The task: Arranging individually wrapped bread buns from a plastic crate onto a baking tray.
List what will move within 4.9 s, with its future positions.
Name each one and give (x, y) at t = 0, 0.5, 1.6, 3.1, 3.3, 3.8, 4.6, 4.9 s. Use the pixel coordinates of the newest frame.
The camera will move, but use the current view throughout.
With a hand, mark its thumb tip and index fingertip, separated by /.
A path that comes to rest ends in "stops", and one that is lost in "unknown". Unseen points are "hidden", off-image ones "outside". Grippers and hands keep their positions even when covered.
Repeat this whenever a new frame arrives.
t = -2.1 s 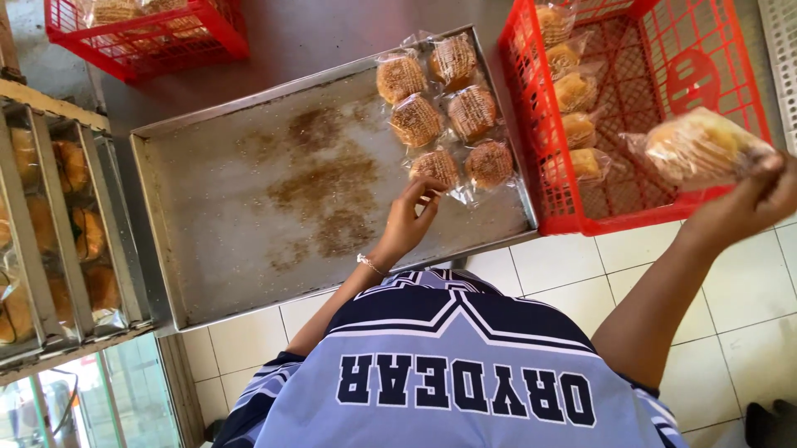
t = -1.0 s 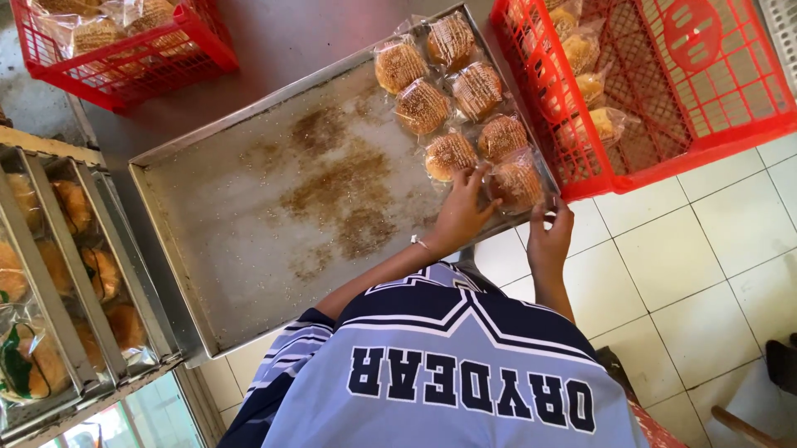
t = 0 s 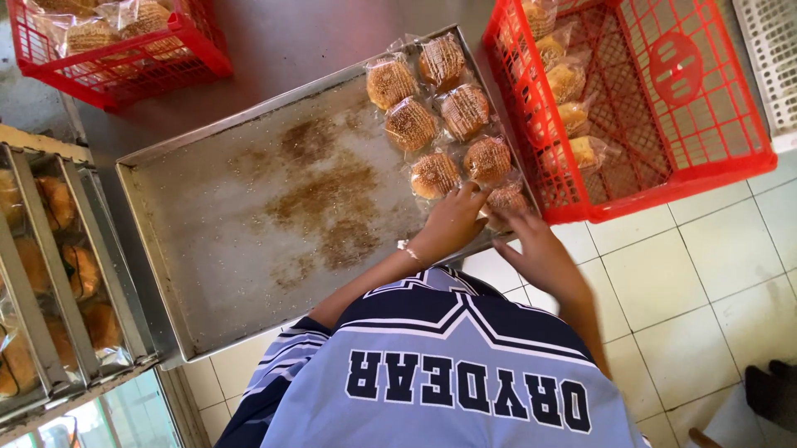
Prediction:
wrapped bread bun: (578, 153) (578, 153) (596, 124) (441, 226) (450, 221) stops
wrapped bread bun: (567, 118) (567, 118) (567, 118) (567, 118) (567, 118) (567, 118) (592, 104) (634, 74)
left hand: (483, 221)/(489, 189) (491, 204)/(497, 179) (506, 200)/(498, 177) (433, 258)/(425, 207) (437, 238)/(437, 205) (588, 107)/(591, 81) (592, 79)/(592, 73) (589, 44)/(591, 35)
right hand: (493, 246)/(498, 214) (604, 168)/(605, 144) (663, 126)/(668, 116) (458, 254)/(452, 214) (531, 218)/(516, 185) (637, 59)/(632, 50) (636, 60)/(631, 53) (697, 23)/(686, 15)

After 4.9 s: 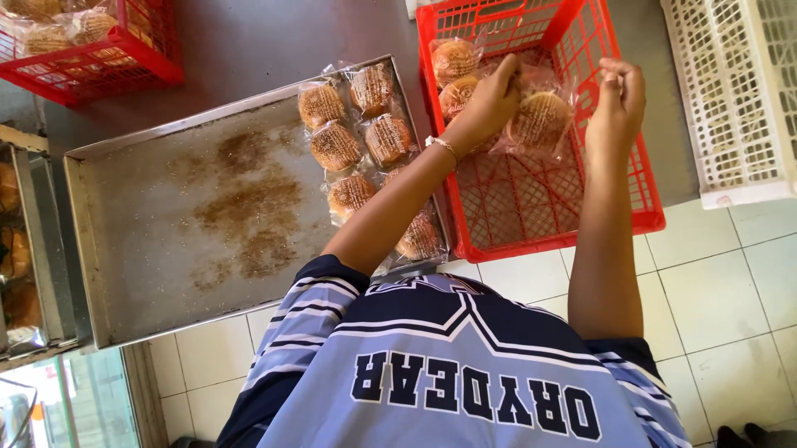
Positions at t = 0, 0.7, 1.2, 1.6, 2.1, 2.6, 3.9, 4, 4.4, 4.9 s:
wrapped bread bun: (539, 122) (526, 123) (544, 86) (400, 110) (311, 173) (280, 146) (277, 128) stops
left hand: (519, 86)/(520, 77) (536, 90)/(539, 70) (485, 124)/(487, 107) (390, 147)/(394, 130) (319, 186)/(307, 164) (301, 158)/(268, 136) (404, 105)/(397, 65) (449, 110)/(447, 64) (490, 102)/(482, 78) (467, 111)/(458, 107)
right hand: (606, 75)/(598, 66) (551, 104)/(553, 99) (609, 71)/(612, 64) (482, 107)/(492, 103) (349, 191)/(358, 178) (307, 193)/(318, 171) (458, 134)/(449, 125) (485, 111)/(475, 100) (515, 87)/(501, 83) (502, 113)/(499, 100)

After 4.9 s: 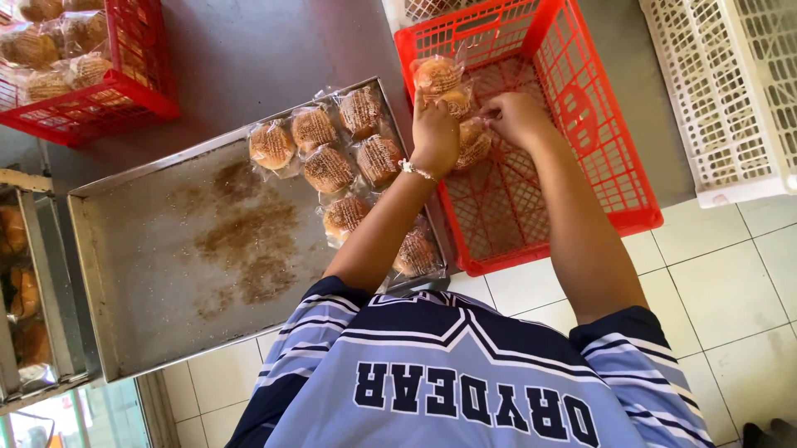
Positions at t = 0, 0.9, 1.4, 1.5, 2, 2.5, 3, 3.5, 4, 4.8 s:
wrapped bread bun: (471, 142) (493, 119) (496, 99) (500, 87) (477, 99) (368, 187) (304, 217) (296, 201) (304, 195) (302, 197)
left hand: (460, 121)/(452, 116) (451, 123)/(451, 124) (465, 112)/(460, 107) (469, 105)/(465, 91) (439, 84)/(440, 76) (333, 150)/(346, 151) (307, 234)/(286, 218) (314, 222)/(290, 191) (329, 216)/(309, 183) (406, 143)/(395, 113)
right hand: (495, 120)/(491, 107) (527, 98)/(522, 90) (532, 71)/(526, 67) (539, 58)/(533, 58) (533, 64)/(531, 65) (411, 170)/(416, 168) (331, 232)/(338, 230) (330, 249)/(344, 214) (354, 241)/(355, 221) (497, 223)/(496, 207)

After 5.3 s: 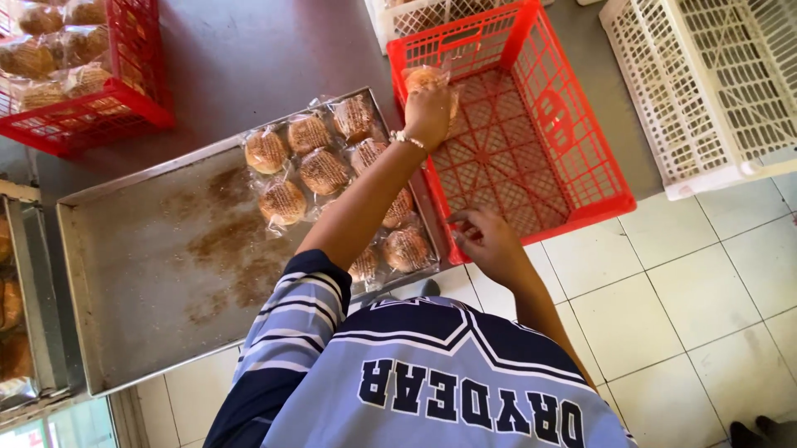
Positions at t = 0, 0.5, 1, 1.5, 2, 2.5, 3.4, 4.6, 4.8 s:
wrapped bread bun: (448, 103) (447, 120) (473, 99) (446, 136) (312, 235) (298, 263) (296, 248) stops
left hand: (434, 107)/(433, 92) (425, 95)/(426, 70) (466, 85)/(470, 63) (438, 112)/(431, 94) (316, 189)/(304, 168) (328, 222)/(318, 208) (331, 266)/(322, 233) (427, 139)/(418, 110) (435, 100)/(439, 83)
right hand: (457, 237)/(451, 224) (462, 230)/(458, 224) (466, 229)/(459, 220) (503, 186)/(522, 153) (373, 231)/(379, 211) (330, 282)/(338, 255) (342, 281)/(342, 259) (451, 265)/(459, 238) (455, 265)/(461, 245)

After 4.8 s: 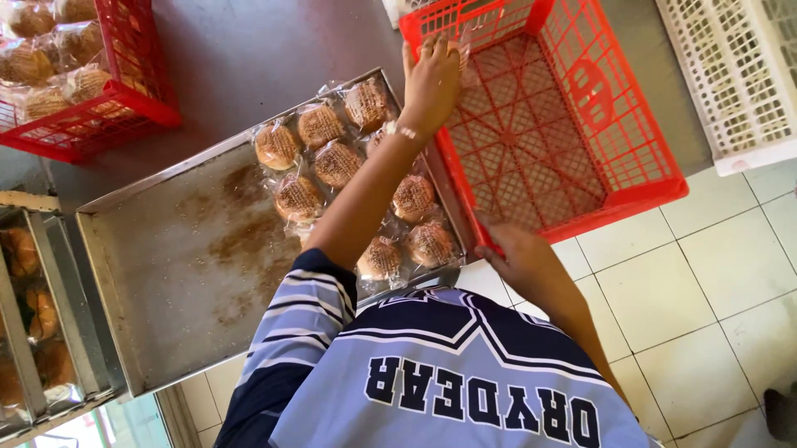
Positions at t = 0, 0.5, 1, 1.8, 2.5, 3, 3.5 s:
wrapped bread bun: (453, 55) (456, 67) (488, 45) (351, 275) (360, 276) (359, 268) (366, 262)
left hand: (449, 76)/(452, 58) (431, 58)/(432, 56) (455, 43)/(453, 24) (348, 244)/(351, 234) (364, 300)/(351, 262) (361, 289)/(348, 255) (364, 301)/(351, 255)
right hand: (480, 251)/(485, 230) (481, 252)/(477, 210) (490, 241)/(488, 203) (366, 298)/(362, 245) (372, 288)/(378, 254) (368, 298)/(368, 271) (429, 257)/(429, 241)

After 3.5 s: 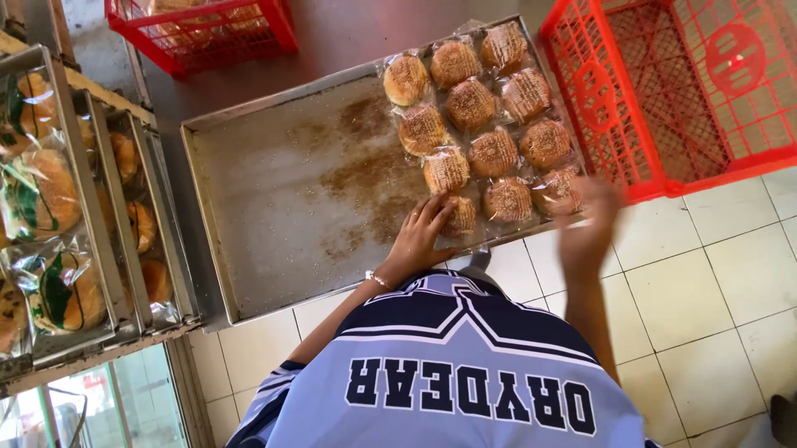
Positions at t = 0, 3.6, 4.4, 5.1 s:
red plastic crate full of buns: (202, 22) (202, 22) (202, 22) (203, 3)
left hand: (457, 252)/(457, 201) (425, 204)/(419, 190) (381, 233)/(378, 223) (366, 242)/(358, 238)
right hand: (560, 203)/(570, 185) outside outside outside/(271, 5)

